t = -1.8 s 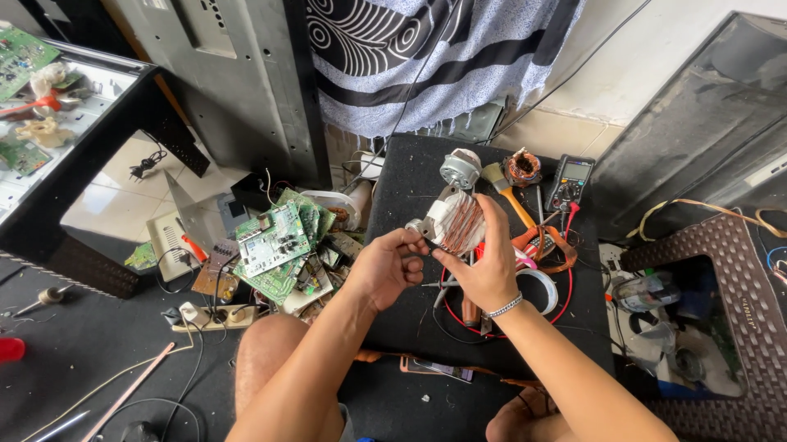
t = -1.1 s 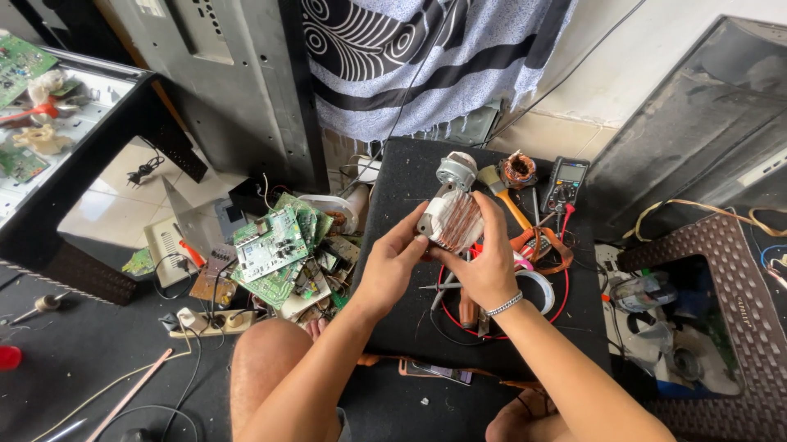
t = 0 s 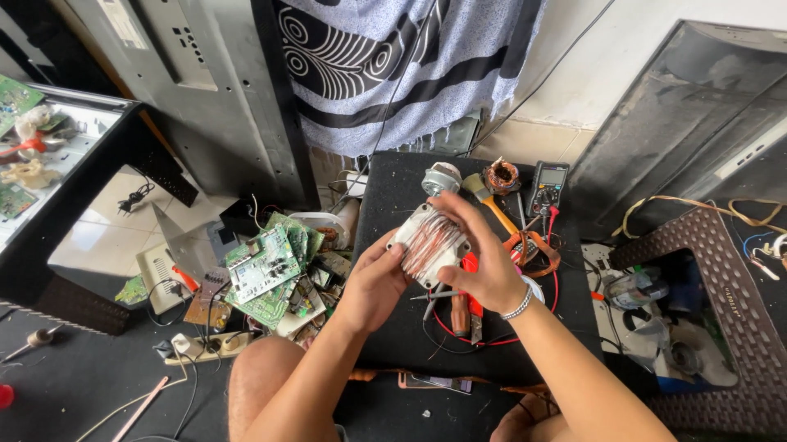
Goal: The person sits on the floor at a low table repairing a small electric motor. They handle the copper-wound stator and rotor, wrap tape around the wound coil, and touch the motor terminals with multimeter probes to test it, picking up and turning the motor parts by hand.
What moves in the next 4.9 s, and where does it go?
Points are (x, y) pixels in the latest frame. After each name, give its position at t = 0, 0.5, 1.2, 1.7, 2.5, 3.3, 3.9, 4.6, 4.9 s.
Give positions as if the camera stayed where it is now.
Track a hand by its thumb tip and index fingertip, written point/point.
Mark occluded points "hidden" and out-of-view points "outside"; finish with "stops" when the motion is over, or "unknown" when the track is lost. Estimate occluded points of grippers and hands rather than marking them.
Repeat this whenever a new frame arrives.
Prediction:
square copper-wound stator: (427, 244) (434, 256) (416, 229) (426, 240) (458, 287) (395, 240) (398, 240) (390, 240) (405, 249)
left hand: (398, 244)/(418, 225) (403, 251)/(429, 232) (389, 235)/(404, 223) (415, 246)/(405, 225) (450, 296)/(452, 255) (379, 225)/(387, 234) (396, 232)/(391, 233) (394, 235)/(374, 233) (416, 247)/(390, 235)
right hand: (433, 280)/(446, 194) (442, 294)/(445, 200) (442, 235)/(427, 243) (505, 193)/(481, 187) (454, 229)/(451, 225) (405, 283)/(413, 269) (415, 270)/(417, 275) (415, 275)/(411, 281) (430, 258)/(426, 260)

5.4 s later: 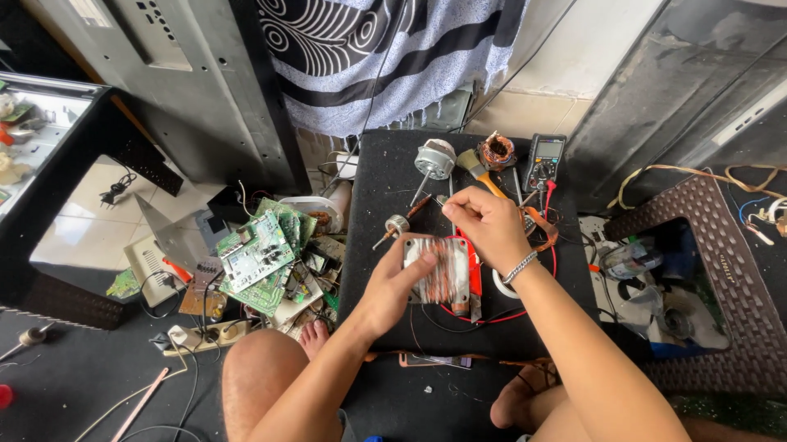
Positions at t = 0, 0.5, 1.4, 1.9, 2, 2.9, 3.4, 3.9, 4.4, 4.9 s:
square copper-wound stator: (439, 269) (385, 229) (385, 234) (393, 239) (382, 232) (415, 291) (416, 289) (396, 277) stops
left hand: (442, 257)/(442, 240) (383, 219)/(367, 211) (382, 217)/(371, 208) (384, 226)/(387, 217) (375, 221)/(367, 213) (421, 271)/(412, 264) (438, 267)/(420, 267) (410, 261)/(389, 254) (406, 254)/(399, 248) (405, 235)/(400, 235)
right hand: (448, 211)/(447, 214) (418, 274)/(414, 281) (412, 276)/(409, 279) (423, 261)/(416, 262) (405, 286)/(402, 291) (436, 251)/(436, 259) (444, 238)/(446, 248) (515, 267)/(478, 266) (625, 380)/(586, 392) (607, 197)/(620, 183)

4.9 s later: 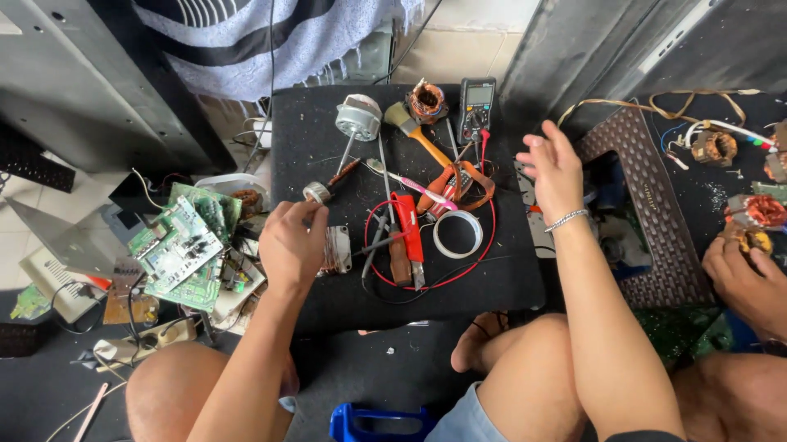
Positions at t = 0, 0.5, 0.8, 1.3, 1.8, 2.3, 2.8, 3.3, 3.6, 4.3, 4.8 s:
left hand: (324, 212)/(319, 212) (325, 207)/(321, 206) (319, 208)/(315, 208) (320, 206)/(318, 207) (321, 205)/(318, 208) (324, 201)/(321, 203) (320, 193)/(317, 193) (320, 190)/(316, 195) (312, 174)/(305, 175) (339, 206)/(327, 188) (326, 190)/(335, 181)
right hand: (536, 145)/(548, 127) (524, 176)/(518, 153) (511, 186)/(512, 183) (522, 144)/(526, 144) (582, 138)/(585, 135) (526, 201)/(526, 190) (436, 196)/(447, 170) (402, 168)/(399, 160) (385, 179)/(380, 177) (373, 181)/(371, 164) (380, 157)/(371, 154)

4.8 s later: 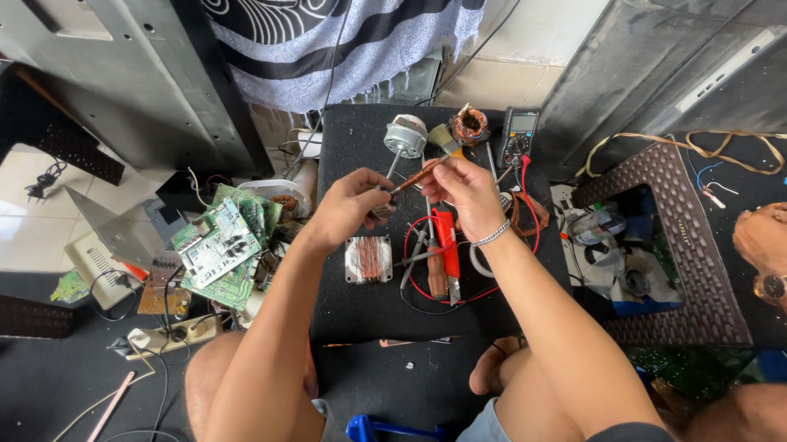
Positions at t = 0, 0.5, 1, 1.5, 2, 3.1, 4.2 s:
metal rotor with copper-wrapped shaft: (390, 200) (399, 200) (404, 197) (404, 198) (411, 196) (411, 184) (412, 188)
left hand: (386, 196)/(391, 189) (391, 188)/(398, 182) (391, 182)/(405, 181) (387, 178)/(403, 176) (405, 190)/(403, 177) (407, 201)/(401, 167) (395, 186)/(405, 168)
right hand: (436, 169)/(427, 166) (416, 185)/(414, 183) (413, 185)/(415, 189) (421, 181)/(415, 186) (413, 187)/(411, 191) (475, 172)/(477, 160) (470, 185)/(465, 187)

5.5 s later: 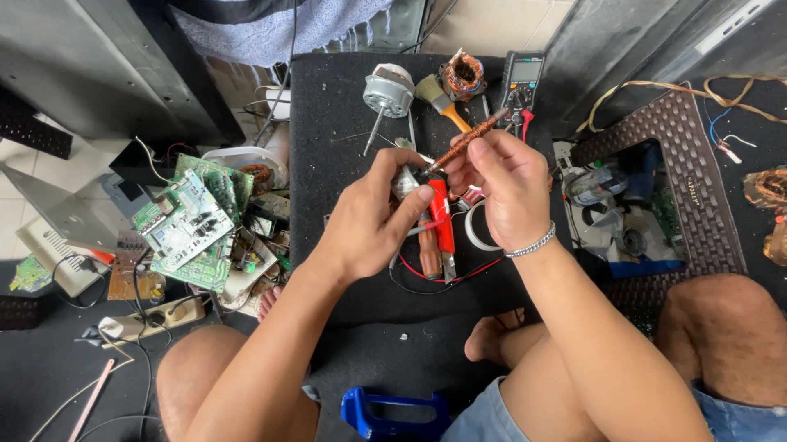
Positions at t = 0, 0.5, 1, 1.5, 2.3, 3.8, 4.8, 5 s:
metal rotor with copper-wrapped shaft: (418, 177) (424, 181) (424, 182) (428, 179) (433, 195) stops
left hand: (425, 191)/(419, 164) (416, 180)/(427, 171) (423, 188)/(421, 170) (448, 201)/(430, 167) (426, 187)/(440, 183) (434, 190)/(437, 196) (428, 189)/(431, 197) (430, 193)/(429, 199)
right hand: (474, 142)/(457, 146) (455, 154)/(443, 155) (446, 167)/(442, 163) (443, 162)/(448, 165) (442, 169)/(438, 155) (457, 166)/(441, 172) (458, 166)/(442, 185) (458, 161)/(443, 185)

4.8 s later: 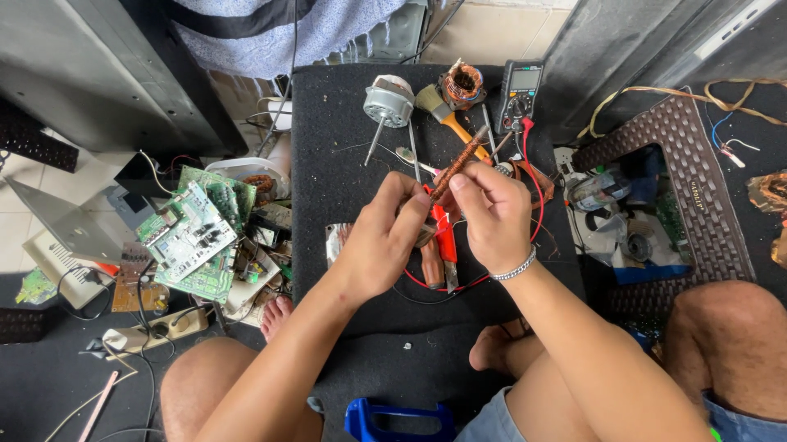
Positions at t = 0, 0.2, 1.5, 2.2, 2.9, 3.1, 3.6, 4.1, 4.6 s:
metal rotor with copper-wrapped shaft: (427, 209) (428, 210) (419, 216) (417, 216) (400, 170) (418, 177) (433, 185) (429, 201) (420, 214)
left hand: (425, 200)/(429, 207) (427, 204)/(428, 209) (408, 188)/(426, 201) (409, 193)/(428, 209) (400, 170)/(409, 166) (415, 176)/(418, 170) (417, 172)/(416, 164) (405, 170)/(407, 175) (396, 165)/(397, 167)
right hand: (455, 176)/(440, 195) (455, 171)/(441, 195) (432, 192)/(428, 202) (438, 191)/(436, 197) (417, 199)/(397, 178) (416, 196)/(411, 169) (421, 204)/(437, 171) (403, 229)/(413, 189) (402, 221)/(403, 209)

